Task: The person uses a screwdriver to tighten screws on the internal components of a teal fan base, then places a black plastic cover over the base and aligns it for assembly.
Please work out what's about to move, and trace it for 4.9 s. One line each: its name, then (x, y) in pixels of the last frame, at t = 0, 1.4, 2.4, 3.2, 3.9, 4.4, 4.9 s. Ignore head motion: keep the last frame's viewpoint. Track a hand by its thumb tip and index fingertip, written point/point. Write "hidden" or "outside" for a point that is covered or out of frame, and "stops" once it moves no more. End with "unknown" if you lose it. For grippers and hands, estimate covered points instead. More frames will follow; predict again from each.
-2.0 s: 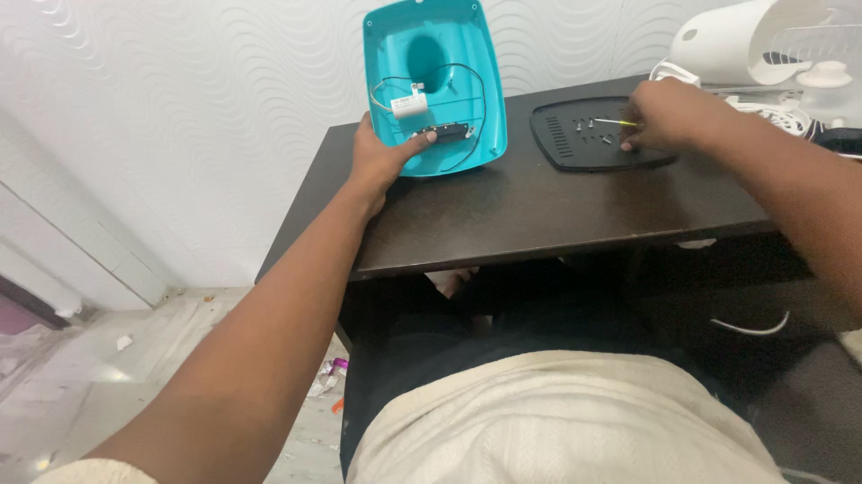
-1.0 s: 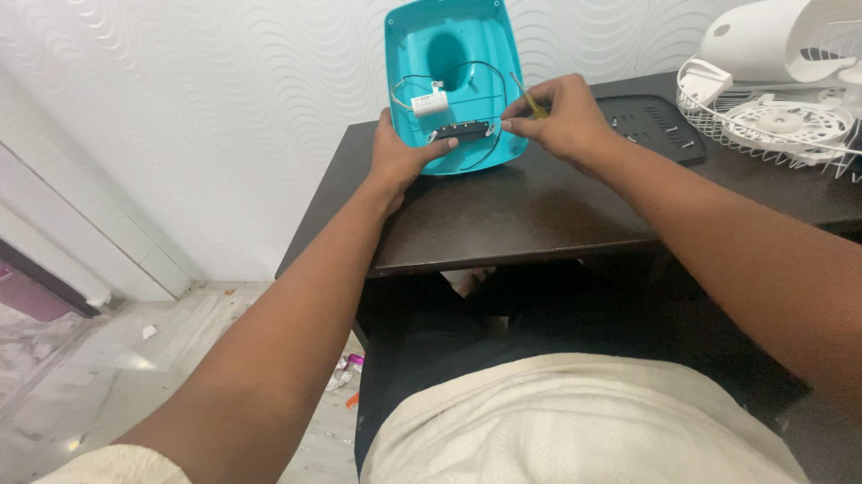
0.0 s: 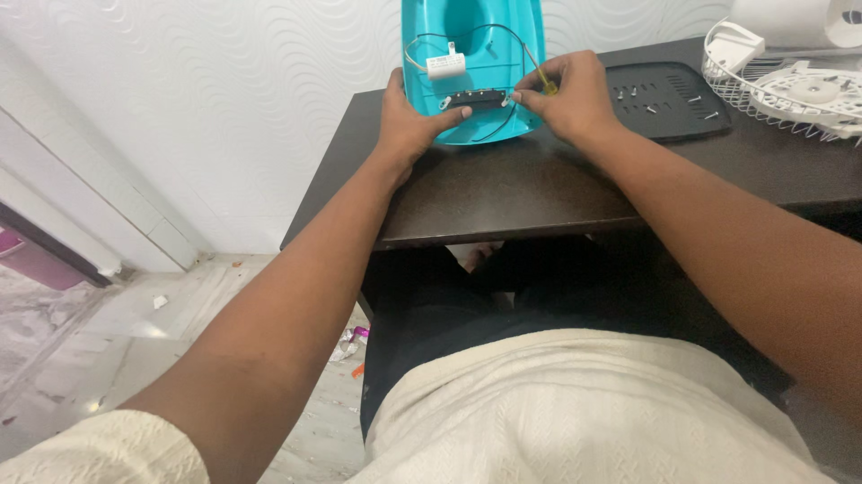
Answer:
left hand: (467, 116)/(428, 77) (469, 111)/(429, 74) (471, 110)/(429, 72) (471, 112)/(417, 63) (472, 113)/(419, 16) (474, 112)/(419, 20) (471, 114)/(452, 65)

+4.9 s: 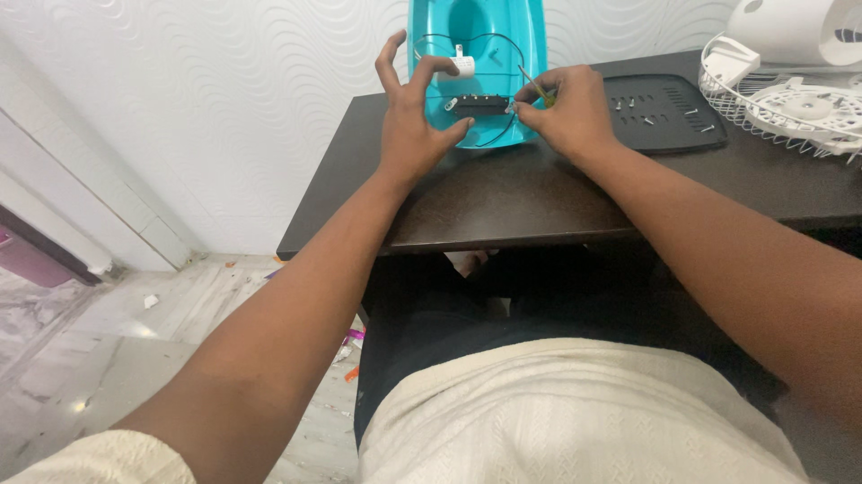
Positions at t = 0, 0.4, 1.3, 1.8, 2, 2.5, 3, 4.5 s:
yellow-handled screwdriver: (543, 93) (542, 93) (534, 96) (533, 101) stops
left hand: (469, 123)/(451, 75) (468, 124)/(460, 95) (467, 123)/(459, 92) (465, 121)/(457, 92) (466, 119)/(458, 92) (466, 118)/(459, 94) (464, 119)/(457, 91) (463, 116)/(455, 99)

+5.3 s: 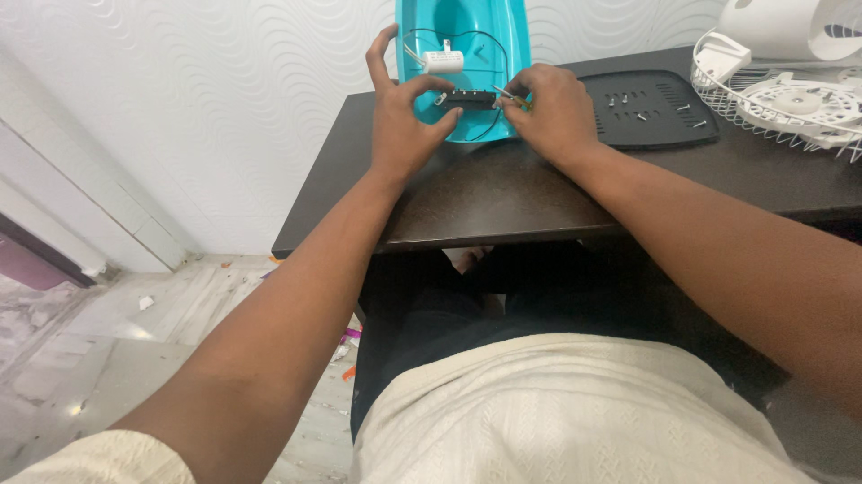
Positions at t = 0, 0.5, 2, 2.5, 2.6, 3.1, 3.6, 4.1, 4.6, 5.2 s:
yellow-handled screwdriver: (520, 101) (519, 103) (555, 79) (541, 88) (540, 87) (539, 87) (537, 80) (530, 82) (526, 85) (516, 85)
right hand: (500, 102)/(513, 98) (500, 105)/(507, 99) (552, 100)/(548, 74) (532, 99)/(542, 86) (529, 99)/(539, 85) (526, 98)/(536, 87) (531, 96)/(540, 75) (528, 95)/(530, 76) (521, 98)/(521, 79) (513, 95)/(523, 79)

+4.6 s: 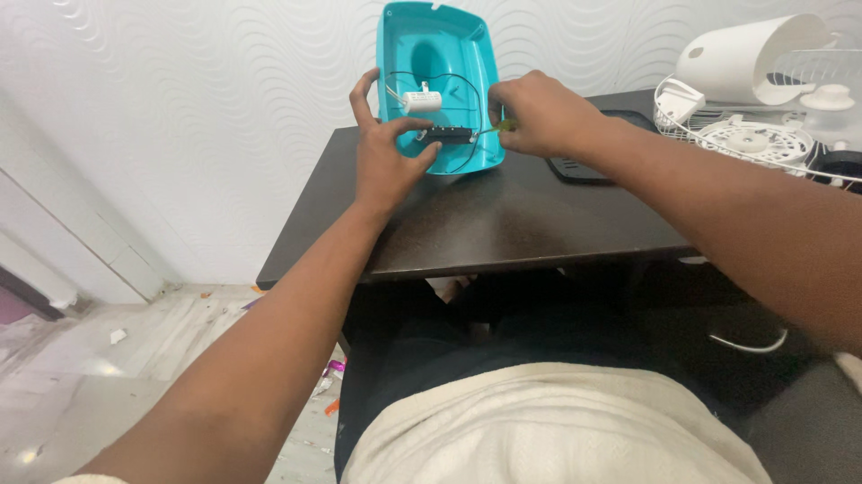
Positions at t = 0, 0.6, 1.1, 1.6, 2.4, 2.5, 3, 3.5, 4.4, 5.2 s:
yellow-handled screwdriver: (504, 126) (495, 126) (500, 126) (500, 127) (502, 124) (500, 124) (502, 120) (504, 120) (476, 81) (458, 77)
left hand: (436, 148)/(426, 133) (434, 149)/(425, 131) (434, 151)/(427, 131) (434, 150)/(427, 129) (434, 152)/(426, 128) (435, 152)/(427, 129) (435, 153)/(428, 124) (436, 153)/(431, 124) (423, 92)/(354, 61) (444, 116)/(366, 57)
right hand: (499, 138)/(499, 121) (492, 135)/(501, 121) (493, 138)/(511, 125) (490, 137)/(506, 124) (501, 135)/(499, 120) (496, 132)/(501, 122) (500, 130)/(505, 116) (503, 129)/(500, 120) (475, 87)/(478, 75) (444, 88)/(447, 80)

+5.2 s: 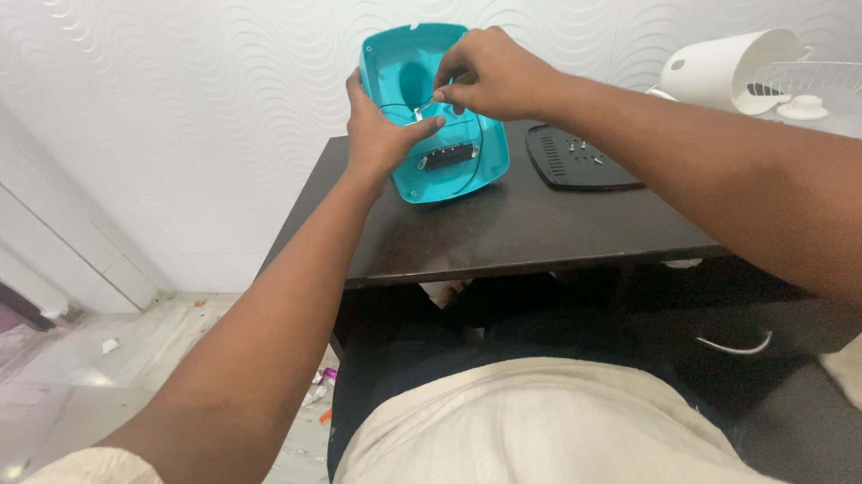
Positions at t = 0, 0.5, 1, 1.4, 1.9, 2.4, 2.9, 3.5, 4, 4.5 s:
yellow-handled screwdriver: (455, 86) (449, 90) (450, 90) (448, 92) (446, 91) (445, 92) (445, 90) (438, 95) stops
right hand: (442, 97)/(445, 89) (438, 89)/(448, 90) (443, 84)/(459, 95) (445, 89)/(458, 95) (447, 86)/(458, 91) (442, 97)/(447, 87) (436, 109)/(438, 73) (440, 98)/(458, 88) (441, 97)/(467, 90) (445, 103)/(449, 92)

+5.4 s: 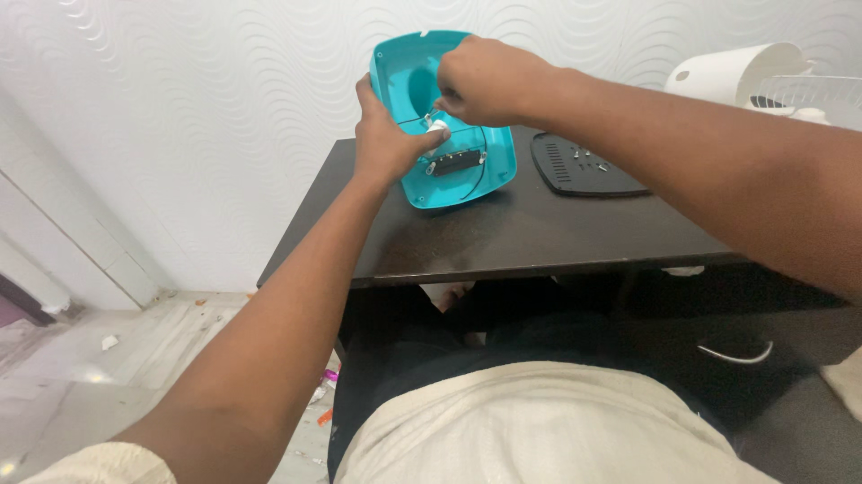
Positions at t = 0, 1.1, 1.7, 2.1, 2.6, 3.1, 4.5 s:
yellow-handled screwdriver: (446, 104) (468, 108) (447, 110) (445, 112) (462, 135) (489, 127) (588, 126)
white cylindrical capacitor: (438, 129) (438, 130) (439, 129) (439, 129) (439, 129) (462, 143) (465, 143)
left hand: (446, 133)/(376, 72) (445, 133)/(377, 73) (445, 140)/(375, 78) (444, 139)/(377, 78) (446, 143)/(376, 82) (460, 155)/(443, 122) (422, 128)/(419, 127)
right hand: (449, 111)/(463, 105) (463, 123)/(466, 101) (435, 135)/(432, 117) (438, 135)/(438, 122) (467, 145)/(459, 134) (473, 129)/(472, 113) (579, 149)/(586, 139)

